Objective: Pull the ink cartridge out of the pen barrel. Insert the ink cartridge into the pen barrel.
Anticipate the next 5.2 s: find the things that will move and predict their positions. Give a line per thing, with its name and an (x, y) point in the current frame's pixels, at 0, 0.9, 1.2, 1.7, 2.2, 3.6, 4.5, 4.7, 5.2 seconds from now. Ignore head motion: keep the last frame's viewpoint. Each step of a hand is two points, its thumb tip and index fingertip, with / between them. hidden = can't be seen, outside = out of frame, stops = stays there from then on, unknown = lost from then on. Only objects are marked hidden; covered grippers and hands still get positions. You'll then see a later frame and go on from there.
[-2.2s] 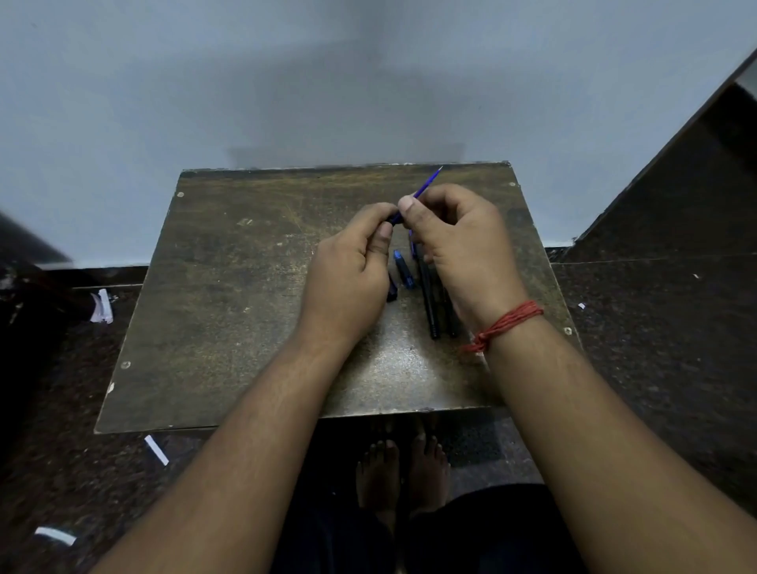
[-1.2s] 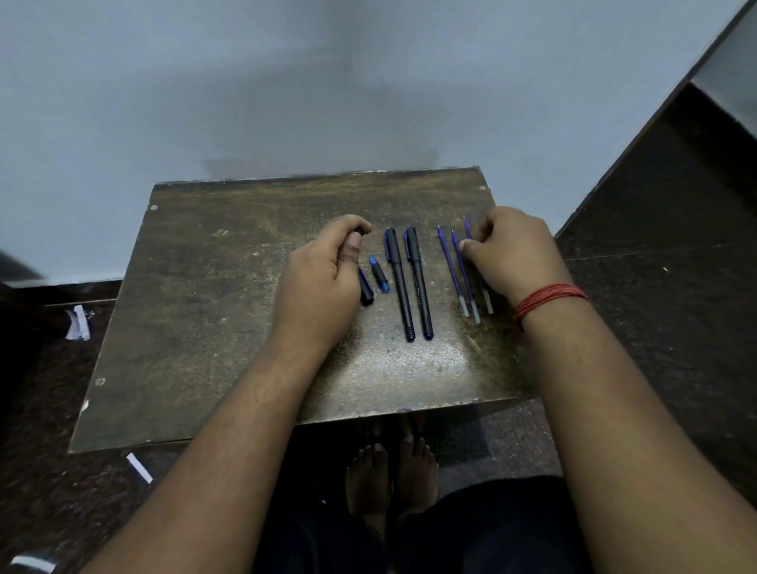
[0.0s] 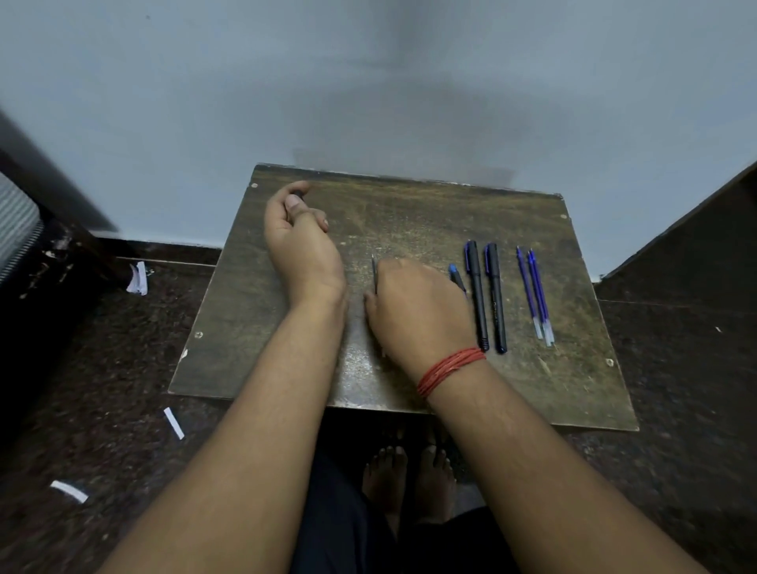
black pen barrel: hidden hidden hidden (440, 252) (440, 254) (425, 240) (441, 252) stops
thin dark ink cartridge: (377, 302) (434, 224) (472, 240) (517, 223) (496, 225) (457, 213) (470, 233) hidden hidden
blue-tipped pen grip section: (455, 277) (455, 277) (455, 277) (455, 277) (455, 277) (512, 209) (497, 214) (482, 221) (479, 224)
left hand: (291, 205)/(309, 188) (360, 196)/(383, 190) (413, 220)/(430, 214) (447, 251)/(460, 244) (450, 253)/(460, 249) (434, 233)/(446, 233) (451, 245)/(462, 246) stops
right hand: (374, 280)/(379, 275) (436, 232)/(445, 234) (481, 225)/(494, 217) (522, 221)/(538, 218) (489, 228)/(505, 221) (516, 198)/(526, 199) (504, 209)/(511, 200) (491, 217)/(494, 205) (480, 224)/(487, 211)

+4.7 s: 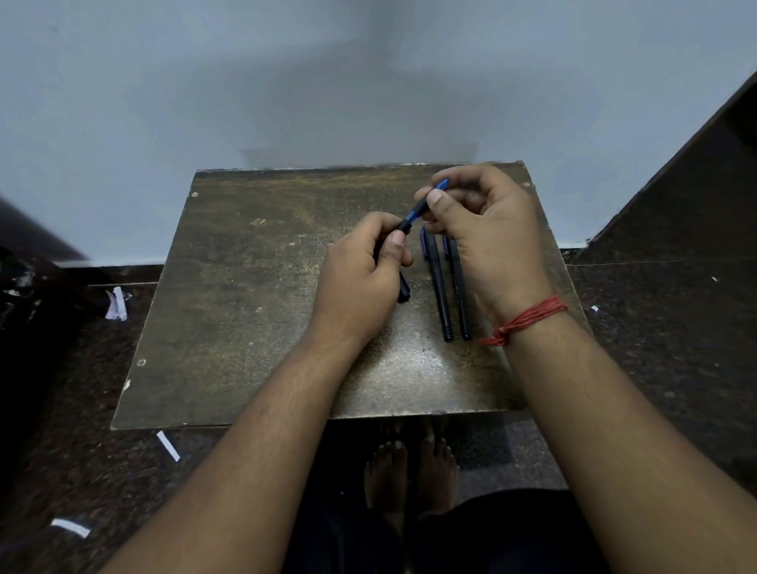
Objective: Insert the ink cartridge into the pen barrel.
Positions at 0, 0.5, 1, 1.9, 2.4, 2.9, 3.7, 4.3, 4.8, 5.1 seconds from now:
black pen barrel: (386, 239) (383, 239) (390, 243) (389, 245) (390, 245) (391, 244) (393, 245) (390, 245) (388, 242) (324, 218)
blue-tipped pen grip section: (427, 201) (423, 206) (437, 212) (435, 215) (435, 213) (433, 212) (435, 212) (433, 212) (427, 211) (341, 179)
left hand: (395, 233)/(408, 232) (392, 231)/(406, 233) (407, 238)/(409, 234) (407, 241)/(412, 237) (409, 239)/(414, 235) (409, 236)/(415, 233) (412, 238)/(420, 234) (408, 239)/(416, 238) (400, 237)/(404, 236) (332, 212)/(336, 209)
right hand: (435, 196)/(437, 183) (424, 205)/(428, 191) (424, 195)/(444, 212) (420, 206)/(436, 217) (421, 196)/(440, 216) (424, 195)/(440, 209) (427, 192)/(444, 213) (423, 200)/(434, 214) (420, 198)/(424, 211) (407, 232)/(414, 234)

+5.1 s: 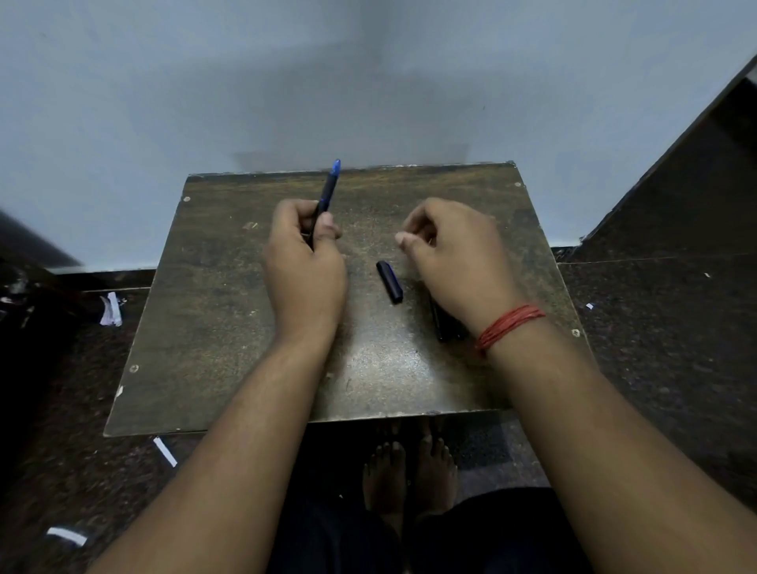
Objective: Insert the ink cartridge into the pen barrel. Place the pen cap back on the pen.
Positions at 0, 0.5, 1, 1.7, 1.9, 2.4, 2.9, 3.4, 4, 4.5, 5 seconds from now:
black pen barrel: (316, 221) (327, 224) (378, 242) (377, 243) (380, 239) (416, 277) (403, 288) (421, 291) (373, 268) (313, 300) hidden
blue ink cartridge: hidden (499, 272) (499, 272) (499, 272) (499, 272) (499, 272) (499, 272) (499, 272) (499, 272) (499, 272) (470, 245)
blue-tipped pen grip section: (331, 182) (341, 187) (411, 213) hidden hidden hidden hidden hidden hidden hidden hidden
dark pen cap: (389, 282) (381, 261) (465, 183) (421, 211) (424, 206) (420, 207) (394, 234) (408, 245) (359, 258) (264, 277) hidden
capped black pen: (438, 322) (438, 322) (438, 322) (438, 322) (438, 322) (438, 322) (435, 305) (432, 289) (382, 245) (324, 297) hidden
capped black pen: (457, 331) (457, 331) (457, 331) (457, 331) (457, 331) (457, 331) (455, 328) (454, 324) (392, 311) (338, 299) (335, 255)
pair of blue ink cartridges: hidden (489, 268) (489, 268) (489, 268) (489, 268) (489, 268) (489, 268) (489, 268) (489, 268) (489, 268) (464, 243)
left hand: (324, 215)/(327, 212) (334, 218)/(337, 215) (391, 240)/(394, 235) (386, 242)/(394, 236) (387, 241)/(395, 234) (414, 254)/(415, 249) (351, 233)/(356, 220) (352, 232)/(357, 221) (316, 232)/(317, 218) (271, 255)/(271, 241) (337, 278)/(331, 258)
right hand: (399, 234)/(406, 235) (381, 254)/(383, 250) (480, 181)/(485, 174) (430, 200)/(431, 198) (413, 208)/(426, 189) (416, 208)/(414, 186) (384, 236)/(406, 219) (419, 233)/(441, 227) (382, 273)/(390, 242) (319, 257)/(345, 235) (478, 265)/(479, 249)

